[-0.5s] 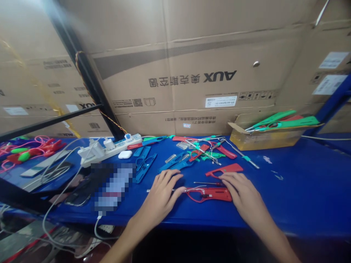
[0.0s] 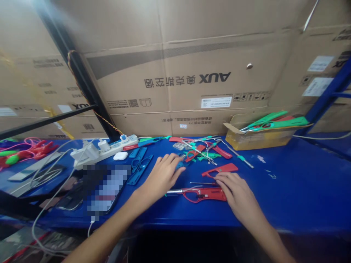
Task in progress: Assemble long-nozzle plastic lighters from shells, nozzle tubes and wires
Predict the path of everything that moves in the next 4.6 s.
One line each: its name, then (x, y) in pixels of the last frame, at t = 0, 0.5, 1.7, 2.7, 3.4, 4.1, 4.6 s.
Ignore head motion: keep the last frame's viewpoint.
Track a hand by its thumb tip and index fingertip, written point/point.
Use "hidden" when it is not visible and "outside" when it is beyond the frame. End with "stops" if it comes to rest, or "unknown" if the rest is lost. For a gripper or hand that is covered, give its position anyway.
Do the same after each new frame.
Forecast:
left hand: (184, 169)/(185, 162) (205, 162)/(200, 159) (189, 197)/(191, 196) (190, 192)/(186, 193) (191, 191)/(188, 194) (193, 191)/(189, 192) (191, 190)/(191, 192)
right hand: (221, 181)/(213, 180) (219, 183)/(212, 182) (209, 202)/(204, 199) (208, 202)/(202, 201) (208, 202)/(203, 203) stops

